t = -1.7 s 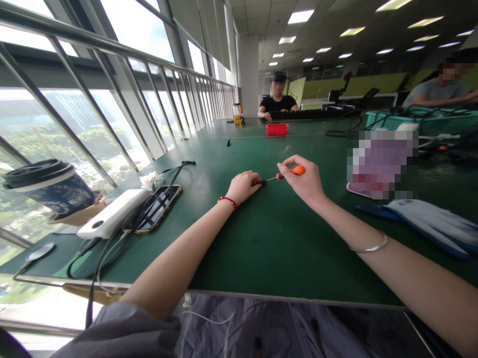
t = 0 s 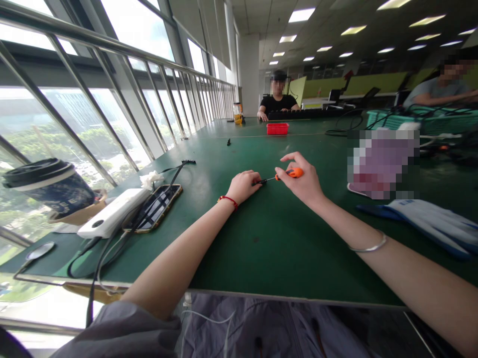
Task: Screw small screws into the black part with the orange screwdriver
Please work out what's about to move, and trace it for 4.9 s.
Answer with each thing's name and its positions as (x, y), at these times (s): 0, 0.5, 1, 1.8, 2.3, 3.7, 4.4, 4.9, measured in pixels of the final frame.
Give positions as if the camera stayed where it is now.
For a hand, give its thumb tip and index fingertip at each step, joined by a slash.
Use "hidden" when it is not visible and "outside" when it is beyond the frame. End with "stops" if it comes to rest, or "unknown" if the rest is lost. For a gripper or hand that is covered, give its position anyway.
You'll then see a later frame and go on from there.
right hand: (277, 170)/(281, 166) (278, 169)/(282, 168) (278, 169)/(281, 172) (280, 167)/(285, 165) (283, 167)/(285, 168) (282, 168)/(284, 164) (285, 165)/(287, 173) (283, 170)/(284, 179)

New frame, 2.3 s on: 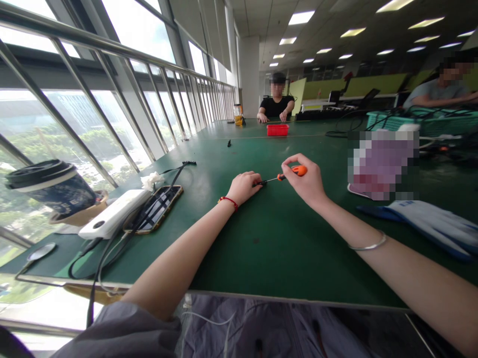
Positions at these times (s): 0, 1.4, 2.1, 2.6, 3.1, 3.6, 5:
right hand: (284, 168)/(286, 169) (282, 170)/(285, 165) (285, 167)/(288, 175) (284, 172)/(285, 181) (283, 172)/(285, 179) (277, 172)/(281, 174) (278, 173)/(282, 160)

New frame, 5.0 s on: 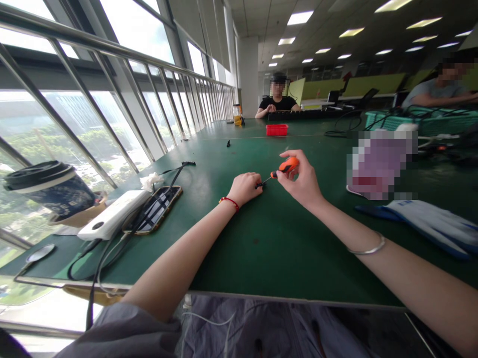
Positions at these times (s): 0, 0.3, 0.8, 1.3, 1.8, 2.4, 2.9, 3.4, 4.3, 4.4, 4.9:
orange and black screwdriver: (280, 171) (281, 178) (280, 173) (279, 173) (283, 179) (281, 178) (279, 173) (289, 170) (279, 182) stops
small black part: (259, 185) (260, 185) (259, 185) (260, 185) (259, 185) (260, 185) (260, 185) (263, 181) (269, 185) stops
left hand: (259, 188)/(259, 187) (259, 187)/(259, 187) (258, 188)/(259, 187) (258, 188)/(259, 187) (259, 188)/(259, 187) (259, 188)/(259, 187) (259, 188)/(259, 187) (260, 185)/(260, 184) (270, 188)/(269, 187) stops
right hand: (277, 173)/(281, 161) (275, 174)/(278, 173) (276, 175)/(278, 165) (276, 175)/(280, 158) (276, 174)/(279, 165) (276, 174)/(278, 168) (276, 176)/(278, 164) (279, 171)/(280, 172) (276, 188)/(273, 186) stops

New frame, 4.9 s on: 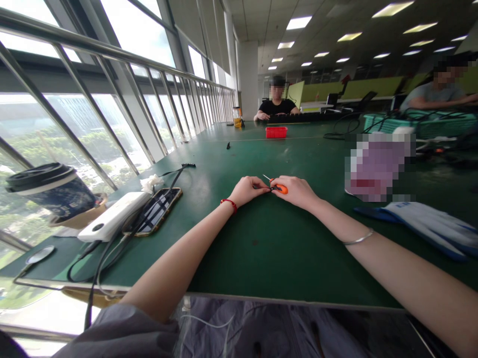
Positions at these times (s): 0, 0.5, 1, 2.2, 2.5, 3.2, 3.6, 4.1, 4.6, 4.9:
orange and black screwdriver: (278, 186) (278, 185) (278, 186) (299, 173) (296, 175) (293, 179) stops
small black part: (269, 189) (270, 187) (270, 189) (268, 192) (269, 191) (221, 184) (199, 181) stops
left hand: (269, 190)/(267, 192) (268, 188)/(269, 190) (269, 191)/(268, 190) (270, 194)/(270, 196) (268, 194)/(269, 195) (202, 181)/(198, 180) (196, 176)/(195, 176) (197, 179)/(195, 179) (197, 178)/(195, 177) (199, 180)/(196, 181)
right hand: (275, 191)/(271, 189) (274, 190)/(272, 188) (275, 190)/(271, 189) (294, 175)/(292, 176) (291, 177)/(290, 179) (287, 181)/(285, 182) stops

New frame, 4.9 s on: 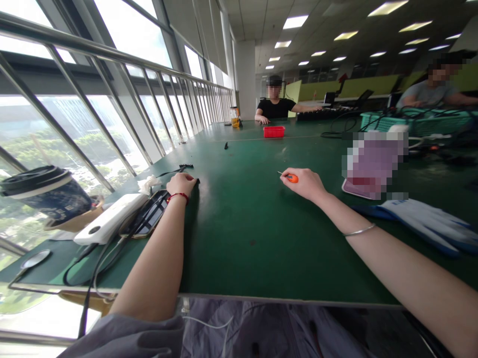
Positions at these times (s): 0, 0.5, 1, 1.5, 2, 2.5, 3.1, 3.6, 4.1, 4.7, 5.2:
orange and black screwdriver: (289, 177) (295, 161) (292, 165) (285, 163) (279, 155) stops
small black part: (197, 182) (254, 185) (266, 189) stops
left hand: (197, 181)/(194, 182) (252, 188)/(253, 186) (265, 193)/(266, 191) (265, 192)/(267, 191) (265, 192)/(266, 191) stops
right hand: (283, 179)/(282, 181) (293, 154)/(299, 157) (288, 158)/(295, 163) (281, 148)/(287, 157) (270, 139)/(279, 148) (274, 145)/(276, 149) (270, 140)/(279, 152) (274, 144)/(279, 150) (275, 152)/(276, 148) (265, 149)/(272, 151) (270, 145)/(276, 151)

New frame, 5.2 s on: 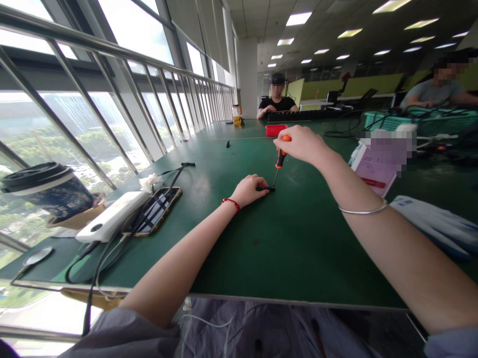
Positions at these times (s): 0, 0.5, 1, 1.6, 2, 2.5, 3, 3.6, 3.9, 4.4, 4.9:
left hand: (267, 192)/(266, 191) (267, 192)/(266, 191) (267, 192)/(266, 191) (267, 192)/(266, 190) (267, 192)/(266, 190) (267, 192)/(265, 191) (268, 192)/(265, 191) (269, 185)/(267, 188) (269, 181)/(271, 182) (270, 181)/(269, 183) (269, 178)/(267, 184)
right hand: (274, 143)/(280, 149) (276, 147)/(278, 144) (273, 145)/(280, 150) (276, 150)/(278, 146) (274, 149)/(277, 149) (271, 147)/(274, 153) (270, 152)/(272, 151) (266, 148)/(271, 150) (266, 148)/(271, 150) (265, 144)/(275, 151) (267, 148)/(272, 149)

